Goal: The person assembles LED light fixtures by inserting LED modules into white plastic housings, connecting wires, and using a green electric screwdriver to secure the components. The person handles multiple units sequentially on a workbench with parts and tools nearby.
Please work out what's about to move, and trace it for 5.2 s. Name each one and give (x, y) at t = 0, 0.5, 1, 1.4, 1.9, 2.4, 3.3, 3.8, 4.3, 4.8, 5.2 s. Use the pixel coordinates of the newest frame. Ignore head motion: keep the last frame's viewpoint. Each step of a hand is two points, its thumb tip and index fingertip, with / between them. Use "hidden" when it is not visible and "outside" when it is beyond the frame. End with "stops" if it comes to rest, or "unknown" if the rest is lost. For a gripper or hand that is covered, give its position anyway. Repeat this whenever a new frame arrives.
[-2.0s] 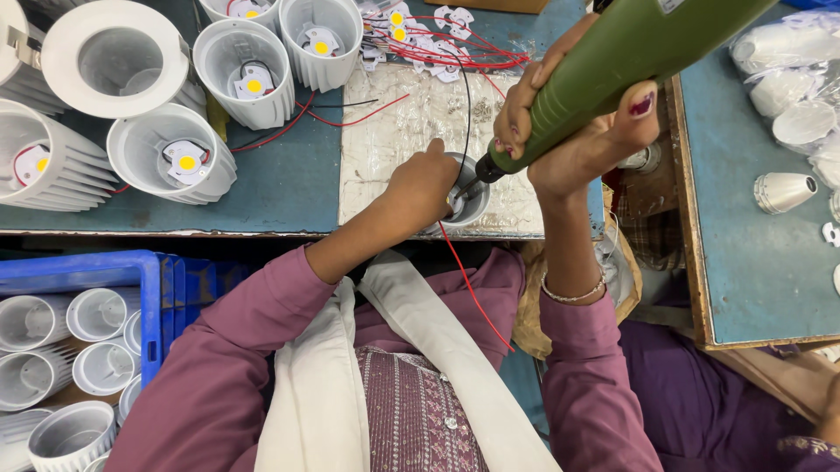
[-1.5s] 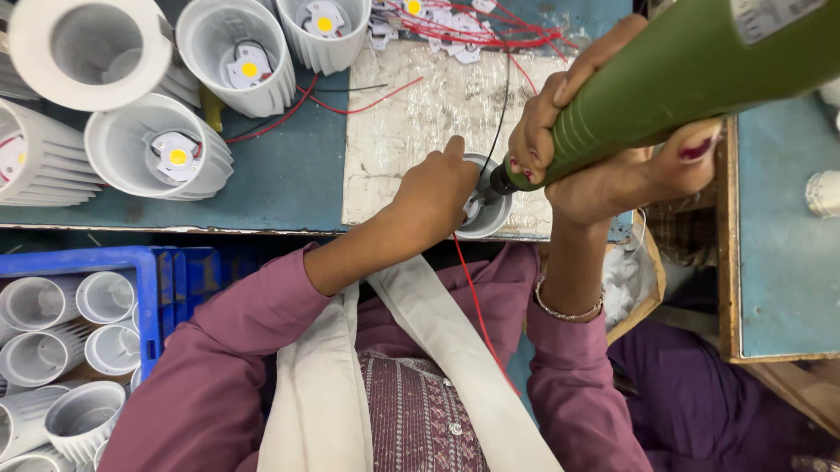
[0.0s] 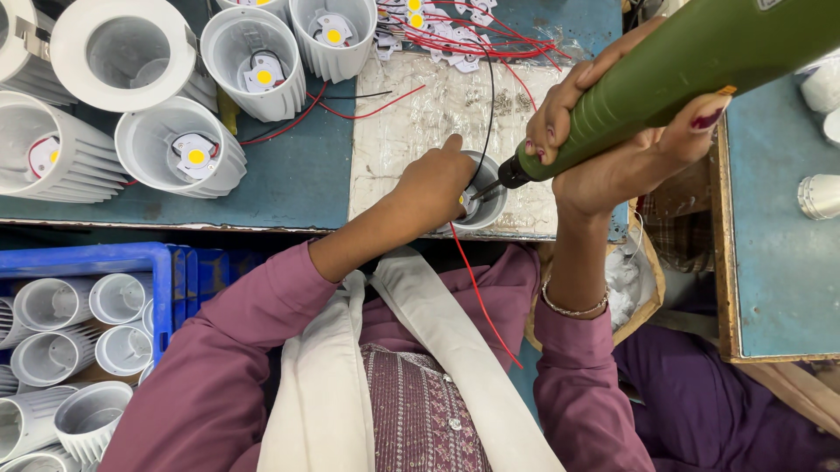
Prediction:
green electric screwdriver: (656, 79) (662, 71) (602, 115) (603, 121) (625, 110) (630, 101) (627, 79) (640, 80) (648, 82) (648, 82) (711, 88)
left hand: (454, 211)/(459, 183) (458, 211)/(464, 182) (473, 195)/(490, 163) (479, 202)/(492, 175) (462, 209)/(472, 187) (453, 205)/(463, 178) stops
right hand: (731, 133)/(586, 93) (772, 124)/(599, 83) (664, 124)/(600, 100) (658, 115)/(609, 97) (703, 133)/(593, 97) (733, 170)/(573, 94) (720, 138)/(568, 91) (731, 133)/(577, 100) (682, 137)/(581, 89) (692, 137)/(586, 86) (799, 130)/(671, 71)

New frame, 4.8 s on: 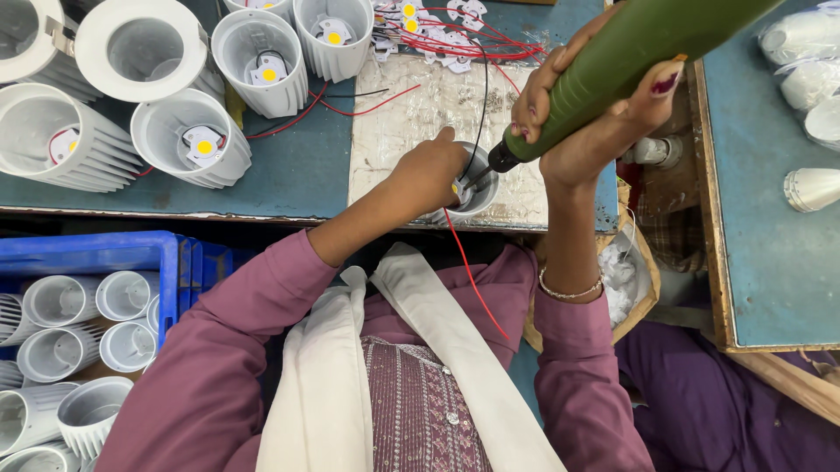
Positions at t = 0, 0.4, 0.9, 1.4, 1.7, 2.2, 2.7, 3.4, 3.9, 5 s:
green electric screwdriver: (617, 59) (677, 65) (698, 104) (719, 82) (709, 64) (711, 61) (683, 72) (648, 75) (623, 86) (703, 81)
left hand: (451, 199)/(456, 174) (450, 199)/(456, 174) (454, 196)/(459, 168) (453, 194)/(458, 164) (464, 198)/(465, 170) (473, 188)/(481, 169) (472, 183)/(474, 170) (475, 176)/(479, 161) (479, 175)/(484, 156) (480, 188)/(487, 178)
right hand: (657, 104)/(564, 68) (756, 97)/(641, 53) (830, 136)/(677, 85) outside/(694, 62) (802, 120)/(750, 31) outside/(675, 63) (835, 97)/(655, 52) (762, 65)/(613, 74) (731, 77)/(598, 76) (839, 127)/(671, 72)

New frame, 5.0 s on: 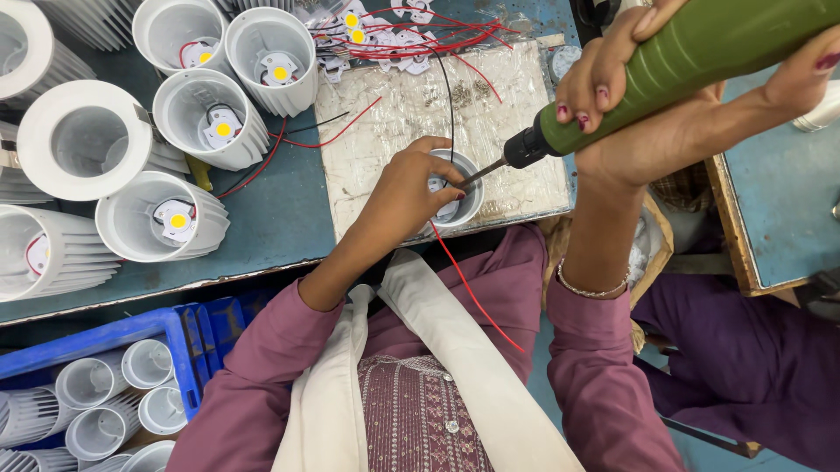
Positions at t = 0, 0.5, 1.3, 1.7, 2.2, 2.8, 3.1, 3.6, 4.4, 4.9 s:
green electric screwdriver: (676, 66) (679, 69) (660, 72) (618, 70) (593, 72) (588, 73) (589, 75) (573, 73) (593, 85) (597, 79)
left hand: (460, 198)/(464, 186) (450, 205)/(451, 179) (440, 217)/(439, 189) stops
right hand: outside/(638, 57) (838, 90)/(642, 61) (805, 108)/(620, 76) (751, 104)/(584, 67) (713, 91)/(565, 64) (711, 97)/(555, 80) (705, 99)/(552, 86) (658, 121)/(521, 92) (692, 134)/(531, 111) (676, 132)/(540, 108)

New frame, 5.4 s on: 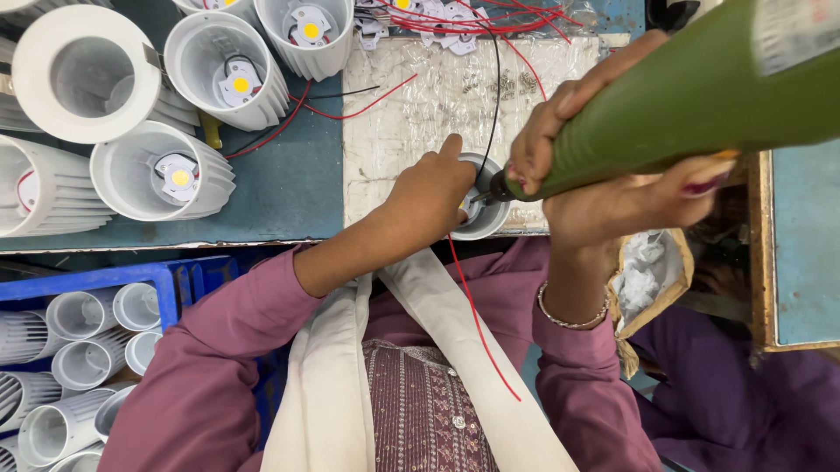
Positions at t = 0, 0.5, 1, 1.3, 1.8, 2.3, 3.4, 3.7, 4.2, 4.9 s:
green electric screwdriver: (663, 108) (679, 96) (676, 99) (669, 101) (662, 98) (676, 90) (676, 97) (675, 106) (669, 89) (674, 81)
right hand: (741, 195)/(583, 116) (785, 175)/(600, 111) (777, 183)/(594, 114) (765, 184)/(594, 112) (729, 178)/(581, 109) (792, 186)/(604, 105) (789, 183)/(589, 112) (796, 193)/(604, 108) (729, 145)/(605, 84) (745, 149)/(603, 93)

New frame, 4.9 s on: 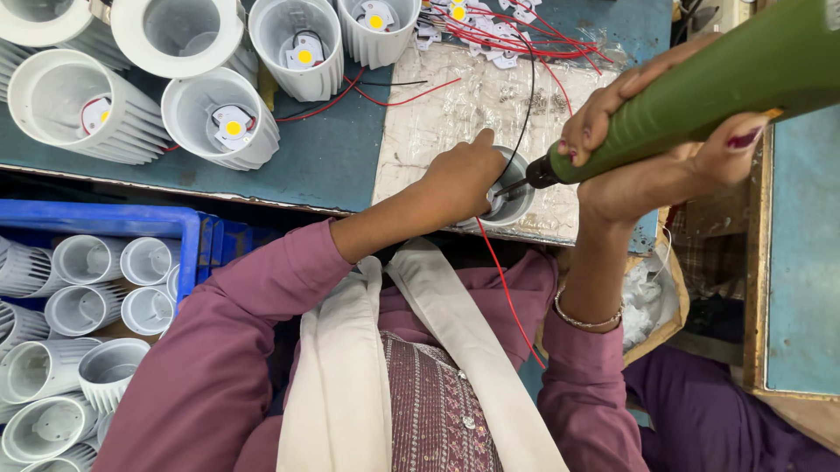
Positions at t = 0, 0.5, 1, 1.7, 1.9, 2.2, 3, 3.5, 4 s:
green electric screwdriver: (689, 98) (680, 90) (768, 75) (817, 101) outside outside outside outside hidden
left hand: (479, 202)/(488, 178) (477, 200)/(485, 175) (481, 204)/(489, 173) (507, 211)/(510, 194) (503, 211)/(496, 204) (511, 245)/(493, 225) (496, 208)/(502, 197) (497, 108)/(483, 102) (507, 80)/(503, 70)
right hand: (746, 147)/(629, 100) (720, 145)/(628, 88) outside/(727, 58) outside/(787, 94) outside/(838, 99) outside outside (720, 175)/(711, 170) (581, 154)/(577, 159)

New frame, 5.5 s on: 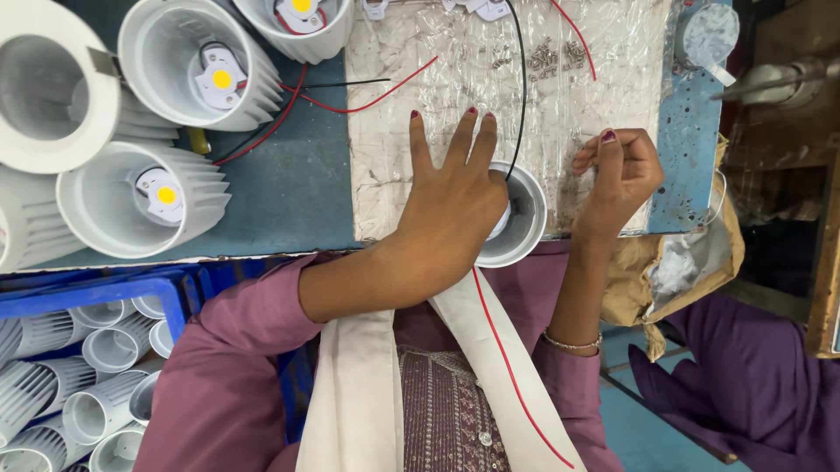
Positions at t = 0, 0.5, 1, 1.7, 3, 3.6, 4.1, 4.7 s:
small yellow hand tool: (197, 138) (197, 138) (197, 138) (197, 138) (197, 138) (197, 138) (197, 138) (204, 264)
left hand: (468, 213)/(473, 191) (484, 214)/(498, 194) (479, 232)/(491, 204) (265, 185)/(253, 161) (171, 274)/(122, 264) (157, 270)/(106, 271) (152, 277)/(108, 279) (156, 279)/(86, 275)
right hand: (611, 133)/(599, 147) (628, 148)/(616, 159) (630, 148)/(616, 163) (621, 149)/(606, 163) outside/(421, 462) (238, 217)/(196, 191) (227, 193)/(194, 164) (220, 284)/(210, 272)

